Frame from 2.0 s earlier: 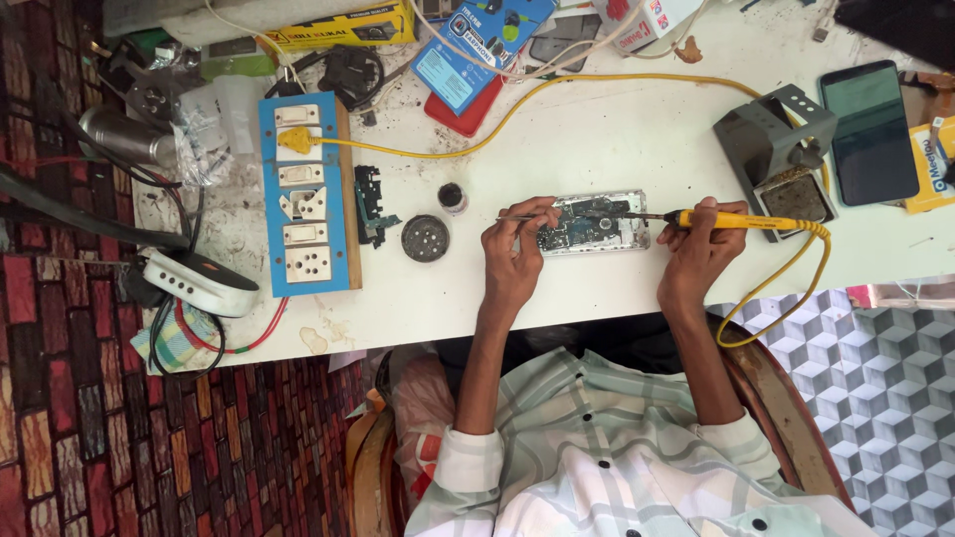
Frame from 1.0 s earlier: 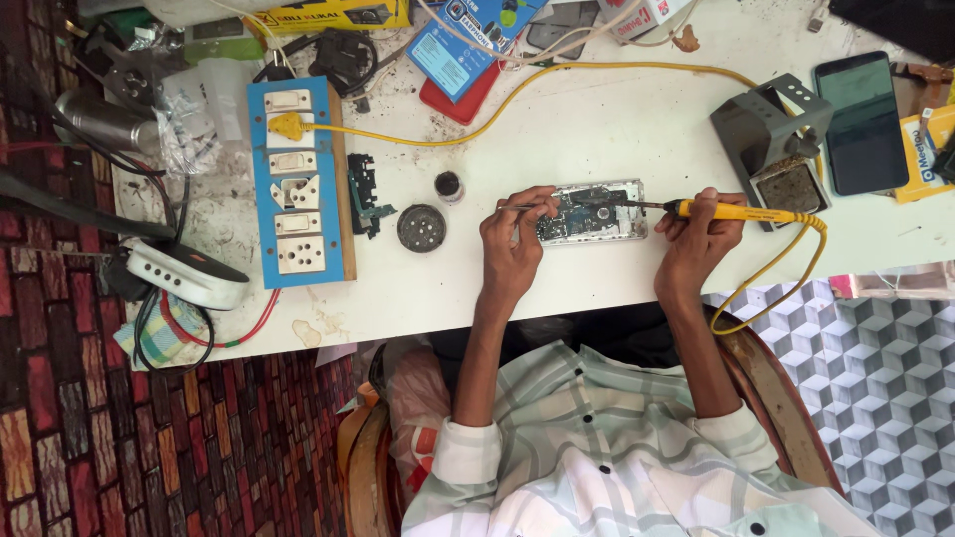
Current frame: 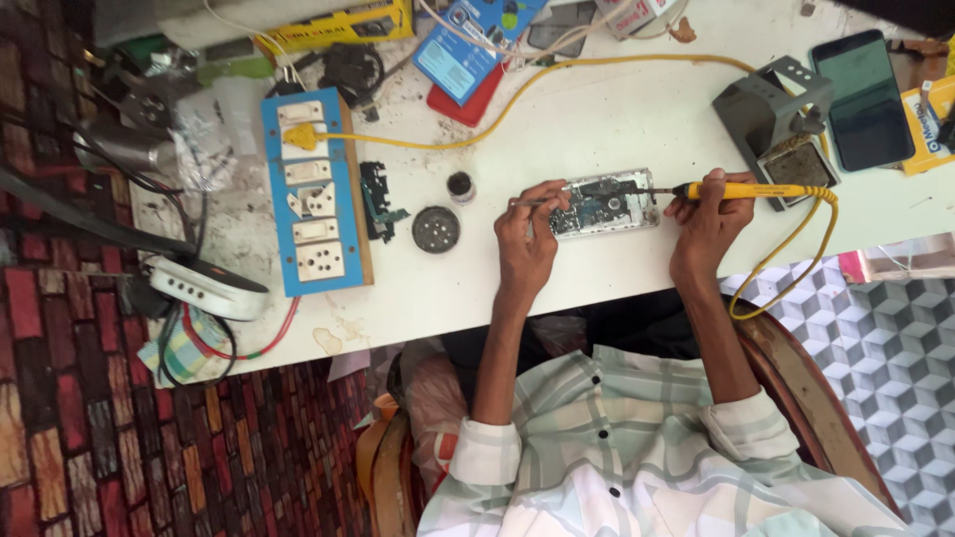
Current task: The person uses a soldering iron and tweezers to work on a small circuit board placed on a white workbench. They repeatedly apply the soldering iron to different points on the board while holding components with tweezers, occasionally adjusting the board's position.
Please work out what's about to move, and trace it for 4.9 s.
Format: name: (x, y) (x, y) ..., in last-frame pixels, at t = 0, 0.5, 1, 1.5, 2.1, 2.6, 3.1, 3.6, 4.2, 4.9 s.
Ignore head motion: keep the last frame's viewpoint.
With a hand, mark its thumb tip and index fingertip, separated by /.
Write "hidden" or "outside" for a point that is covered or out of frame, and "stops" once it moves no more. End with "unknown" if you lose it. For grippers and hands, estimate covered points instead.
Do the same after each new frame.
yellow soldering iron: (727, 191) (730, 189) (743, 193) (735, 189) (734, 198) (754, 213) (752, 208) (736, 204) (742, 206) (734, 203)
right hand: (720, 170)/(713, 189) (720, 170)/(713, 189) (736, 171)/(722, 193) (726, 171)/(720, 186) (725, 177)/(720, 194) (757, 189)/(742, 206) (749, 186)/(742, 202) (728, 182)/(715, 200) (737, 183)/(725, 206) (730, 181)/(717, 202)

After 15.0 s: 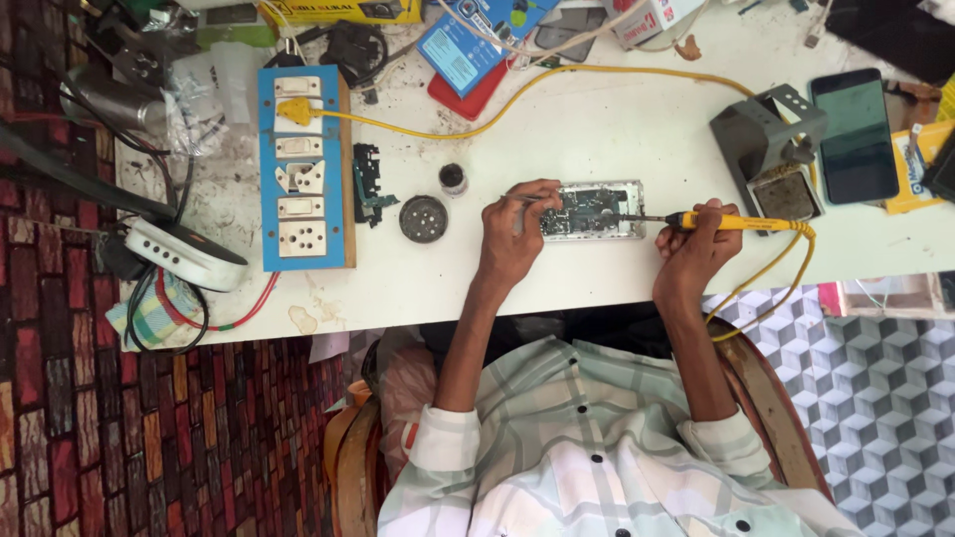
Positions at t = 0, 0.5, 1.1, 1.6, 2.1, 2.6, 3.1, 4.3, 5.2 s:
yellow soldering iron: (718, 221) (716, 216) (707, 213) (708, 218) (713, 217) (704, 215) (709, 214) (725, 220) (787, 249)
metal tweezers: (528, 197) (522, 198) (522, 199) (516, 201) (516, 201) (516, 201) (518, 201) (508, 197) (559, 174)
left hand: (542, 200)/(554, 186) (543, 200)/(555, 187) (539, 201)/(550, 186) (535, 202)/(546, 186) (536, 201)/(548, 186) (535, 204)/(549, 186) (535, 203)/(549, 184) (534, 198)/(540, 182) (585, 221)/(549, 198)
right hand: (716, 201)/(700, 220) (709, 194)/(694, 212) (701, 192)/(690, 212) (705, 195)/(695, 214) (706, 195)/(695, 210) (696, 194)/(688, 211) (702, 192)/(693, 211) (732, 199)/(714, 216) (809, 235)/(784, 241)

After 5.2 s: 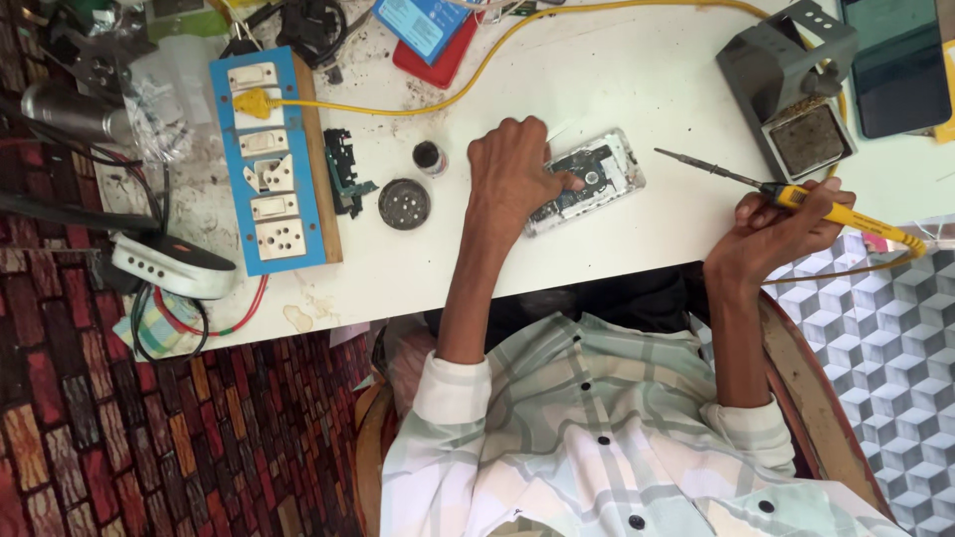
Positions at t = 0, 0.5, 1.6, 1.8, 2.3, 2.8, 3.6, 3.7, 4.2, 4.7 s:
yellow soldering iron: (813, 204) (803, 202) (750, 190) (751, 192) (745, 190) (747, 194) (752, 195) (756, 195) (738, 206) (736, 211)
metal tweezers: (549, 140) (497, 159) (508, 204) (495, 191) (528, 161) (531, 176) (524, 179) stops
opened phone with circuit board: (585, 182) (532, 189) (572, 176) stops
left hand: (580, 190)/(540, 167) (538, 181)/(494, 212) (483, 189)/(514, 184) (474, 179)/(500, 171) (542, 161)/(560, 156) (541, 175)/(547, 179) (539, 184)/(543, 185) stops
right hand: (839, 187)/(810, 195) (819, 182)/(792, 197) (757, 164)/(739, 187) (754, 166)/(740, 189) (742, 163)/(731, 184) (738, 166)/(731, 190) (756, 170)/(737, 177) (764, 174)/(728, 175) (731, 179)/(714, 202) (730, 186)/(711, 206)

